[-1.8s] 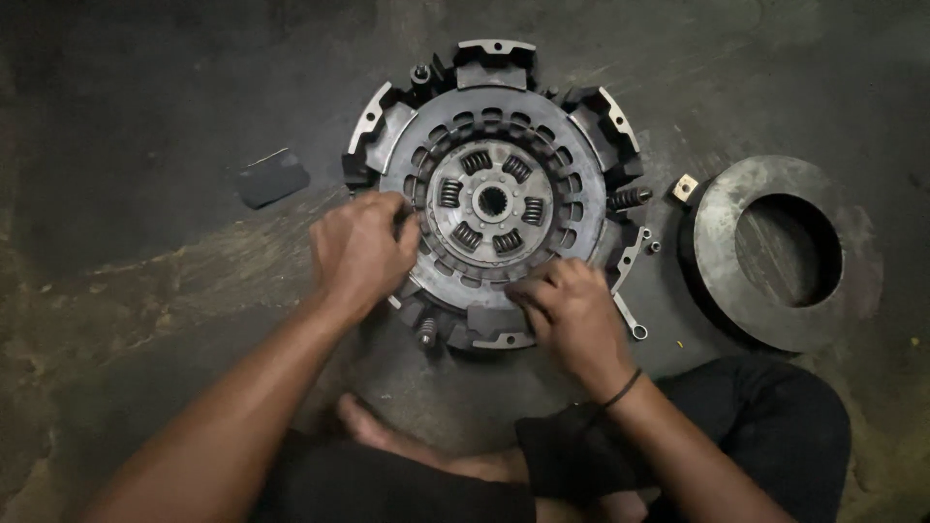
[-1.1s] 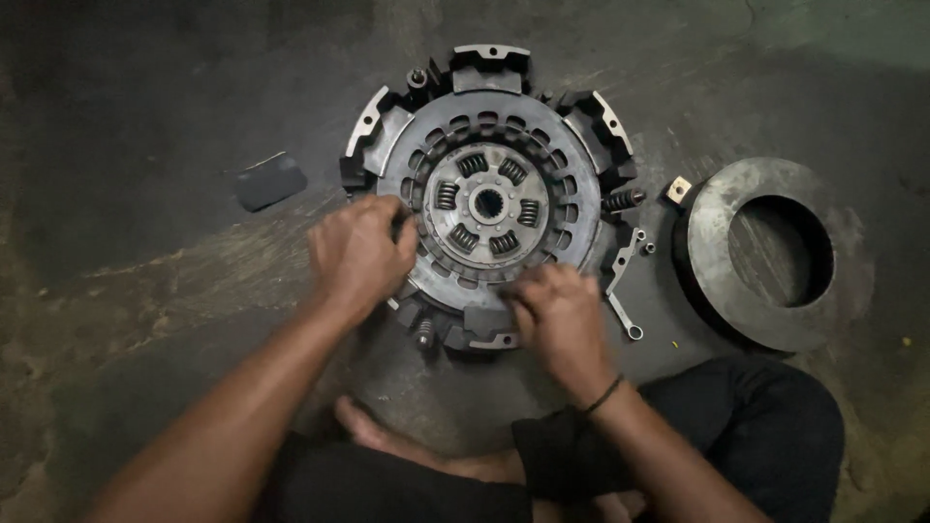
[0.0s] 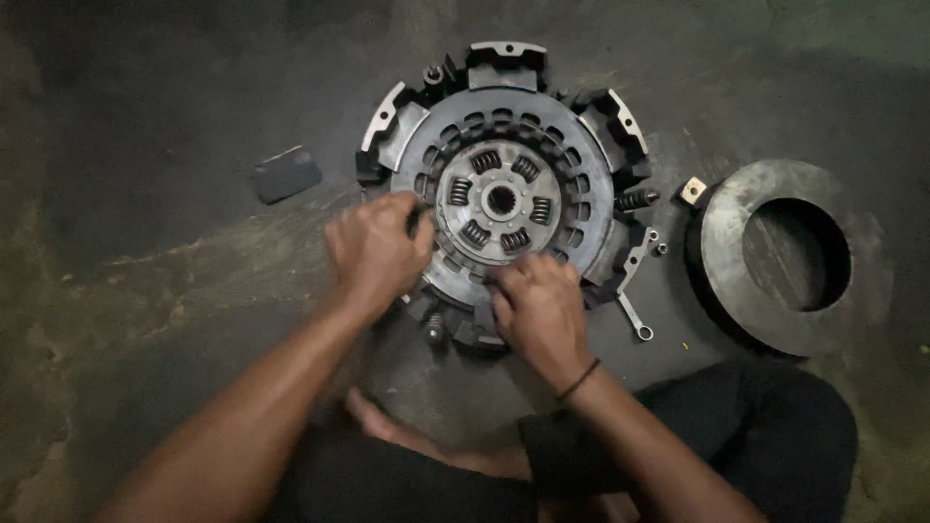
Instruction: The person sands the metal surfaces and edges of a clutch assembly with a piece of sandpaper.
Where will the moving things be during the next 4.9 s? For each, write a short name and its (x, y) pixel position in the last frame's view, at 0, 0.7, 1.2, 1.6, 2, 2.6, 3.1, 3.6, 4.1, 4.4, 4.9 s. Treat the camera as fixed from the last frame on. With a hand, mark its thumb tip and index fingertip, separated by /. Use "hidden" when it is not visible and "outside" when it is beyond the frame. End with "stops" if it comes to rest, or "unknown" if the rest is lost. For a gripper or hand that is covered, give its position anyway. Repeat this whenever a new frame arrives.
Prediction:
small folded dark sandpaper with yellow backing: (491, 280) (498, 282) (499, 284) (491, 285) (491, 290) (550, 293) hidden hidden hidden hidden (508, 315)
left hand: (424, 220)/(414, 215) (426, 221)/(411, 208) (426, 224)/(414, 219) (432, 225)/(414, 226) (431, 223)/(414, 226) (435, 215)/(414, 217) (329, 336)/(308, 310) (275, 374)/(263, 347) (300, 358)/(285, 332) (359, 319)/(347, 288) (436, 251)/(419, 230)
right hand: (495, 299)/(493, 281) (501, 302)/(499, 286) (500, 301)/(499, 290) (495, 304)/(497, 289) (498, 309)/(498, 291) (551, 311)/(547, 291) (478, 392)/(470, 378) (476, 414)/(491, 408) (464, 392)/(476, 377) (478, 390)/(472, 369) (516, 341)/(506, 320)

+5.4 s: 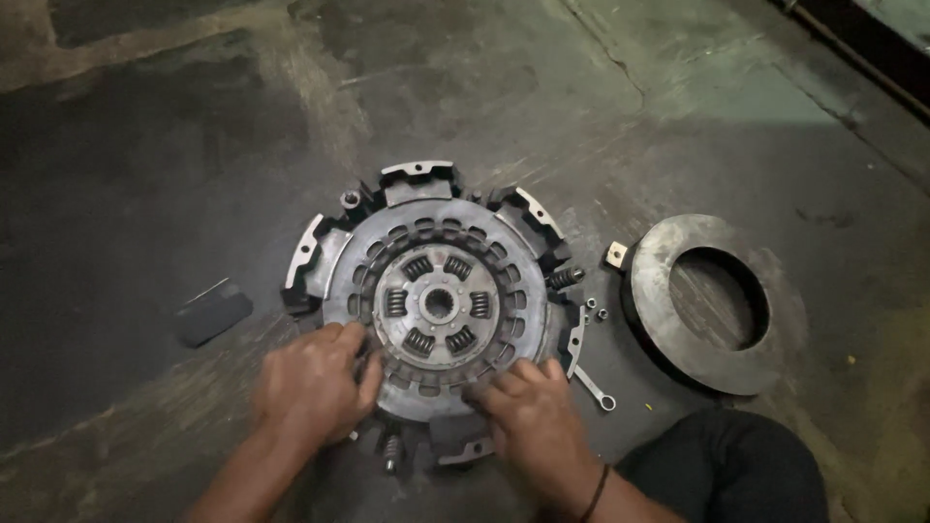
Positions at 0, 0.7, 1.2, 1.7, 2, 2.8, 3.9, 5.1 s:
small folded dark sandpaper with yellow backing: (474, 395) (423, 412) (442, 406) (494, 398) (401, 406) hidden (519, 278) (455, 356)
left hand: (378, 358)/(358, 341) (373, 359)/(353, 346) (373, 359)/(354, 347) (374, 355)/(356, 344) (371, 352)/(355, 338) (376, 358)/(355, 344) (374, 354)/(360, 336) (404, 368)/(364, 326)
right hand: (488, 413)/(464, 392) (448, 426)/(427, 415) (463, 418)/(451, 406) (507, 407)/(490, 396) (417, 419)/(404, 407) (579, 411)/(536, 434) (506, 285)/(491, 295) (446, 371)/(446, 344)

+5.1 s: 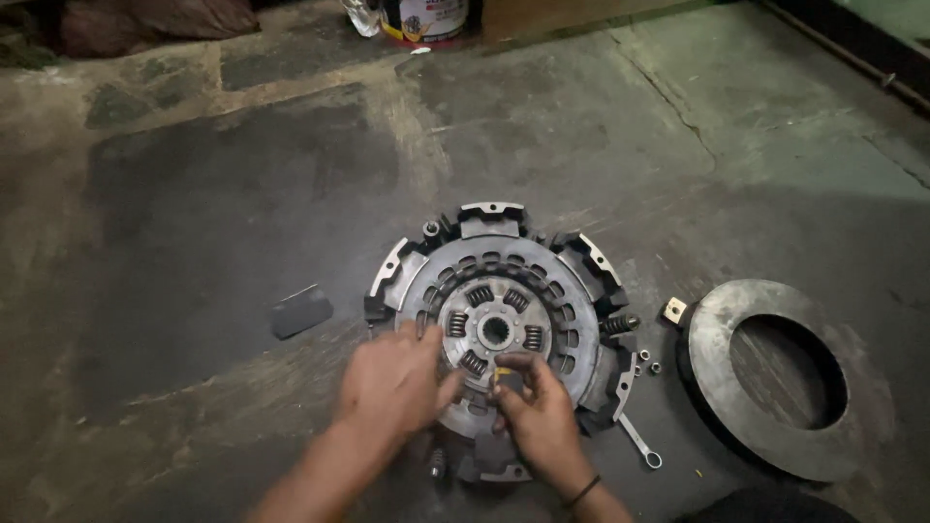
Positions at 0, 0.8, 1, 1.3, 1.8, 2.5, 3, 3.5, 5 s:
small folded dark sandpaper with yellow backing: (507, 379) (510, 379) (508, 379) (497, 382) (504, 332) (480, 250) (465, 259) (483, 255) (483, 253)
left hand: (464, 376)/(433, 335) (669, 514)/(664, 379) (691, 513)/(682, 383) (665, 426)/(659, 312) (396, 287)/(361, 271) (389, 286)/(376, 284) (394, 287)/(378, 284) (388, 285)/(370, 282) (385, 287)/(374, 290)
right hand: (498, 391)/(501, 366) (496, 388)/(498, 363) (496, 387)/(499, 364) (493, 387)/(498, 369) (493, 337)/(500, 319) (481, 271)/(471, 252) (473, 270)/(464, 251) (483, 274)/(473, 253) (479, 283)/(464, 256)

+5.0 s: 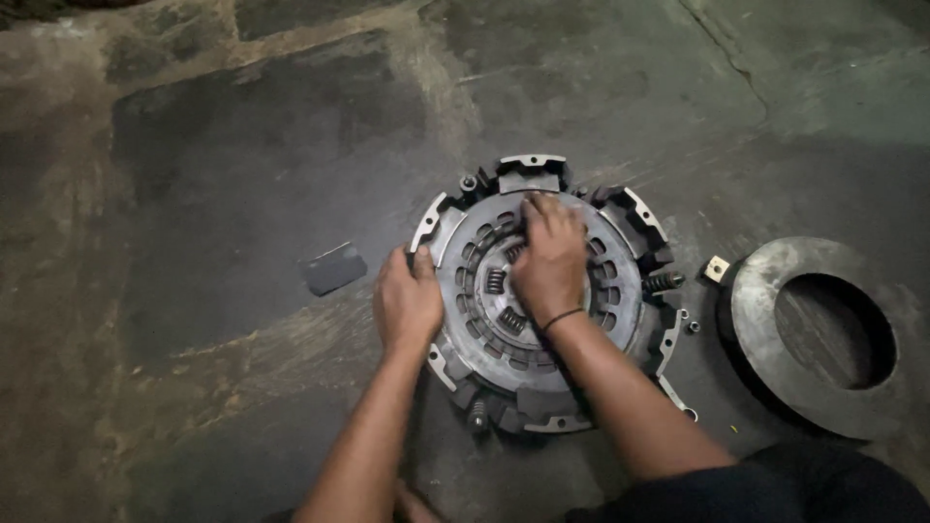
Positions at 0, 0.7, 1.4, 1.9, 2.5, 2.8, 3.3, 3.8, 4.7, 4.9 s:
small folded dark sandpaper with yellow backing: (529, 212) (482, 235) (470, 234) (475, 232) (493, 223) (522, 206) (486, 227) (454, 255) (471, 234) (465, 244)
right hand: (523, 245)/(508, 216) (505, 263)/(485, 222) (503, 259)/(482, 235) (502, 259)/(486, 219) (503, 266)/(484, 224) (515, 248)/(500, 208) (502, 259)/(480, 230) (493, 280)/(464, 245) (483, 267)/(482, 225) (477, 259)/(470, 232)

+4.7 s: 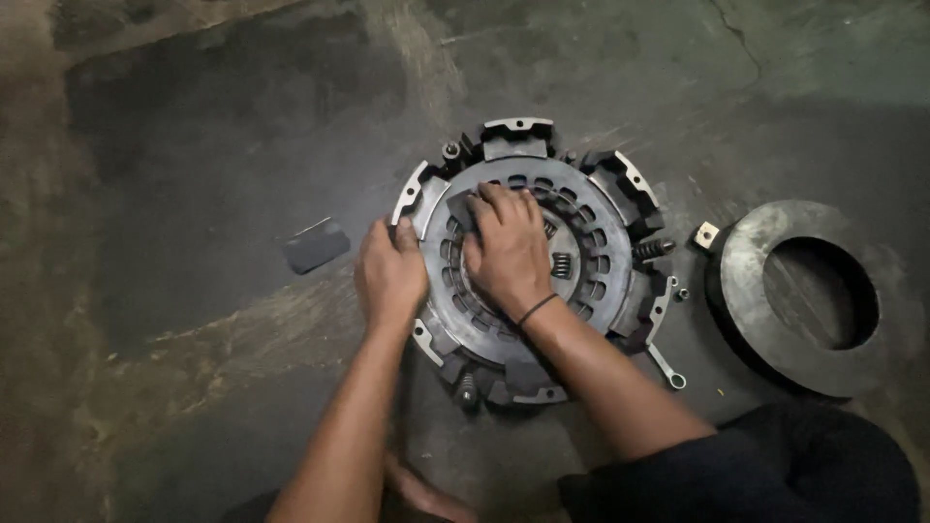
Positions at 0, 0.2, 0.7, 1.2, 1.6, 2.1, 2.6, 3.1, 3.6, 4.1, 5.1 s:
small folded dark sandpaper with yellow backing: (462, 208) (457, 218) (493, 211) (491, 213) (490, 208) (491, 227) (514, 174) (484, 181) (456, 207) (463, 199) (456, 208)
right hand: (476, 242)/(474, 198) (469, 234)/(461, 205) (498, 216)/(494, 210) (499, 204)/(502, 200) (499, 209)/(499, 191) (492, 214)/(488, 207) (506, 182)/(506, 167) (486, 203)/(476, 181) (485, 225)/(464, 195) (487, 223)/(467, 192) (487, 234)/(460, 205)

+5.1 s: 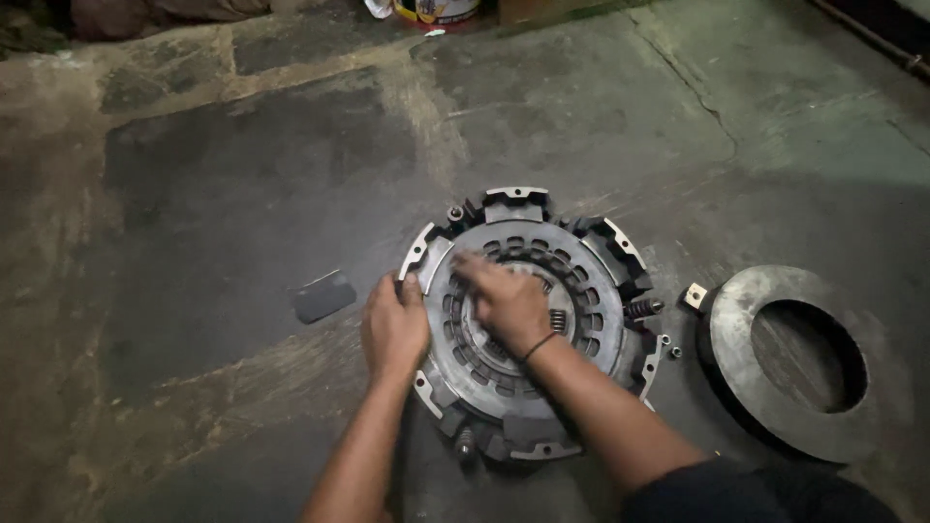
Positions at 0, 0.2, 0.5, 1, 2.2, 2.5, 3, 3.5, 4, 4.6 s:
small folded dark sandpaper with yellow backing: (458, 263) (450, 267) (452, 268) (482, 243) (453, 264) (453, 267) (476, 246) (490, 238) (470, 251) (476, 241)
left hand: (410, 275)/(396, 274) (411, 277)/(400, 279) (409, 276)/(395, 278) (410, 276)/(396, 281) (412, 272)/(396, 274) (411, 275)/(400, 284) (430, 285)/(405, 256) stops
right hand: (486, 288)/(461, 260) (482, 291)/(456, 260) (488, 286)/(459, 262) (495, 271)/(474, 243) (484, 285)/(459, 259) (481, 292)/(455, 264) (489, 266)/(480, 233) (497, 264)/(482, 234) (483, 272)/(474, 238) (483, 259)/(475, 234)

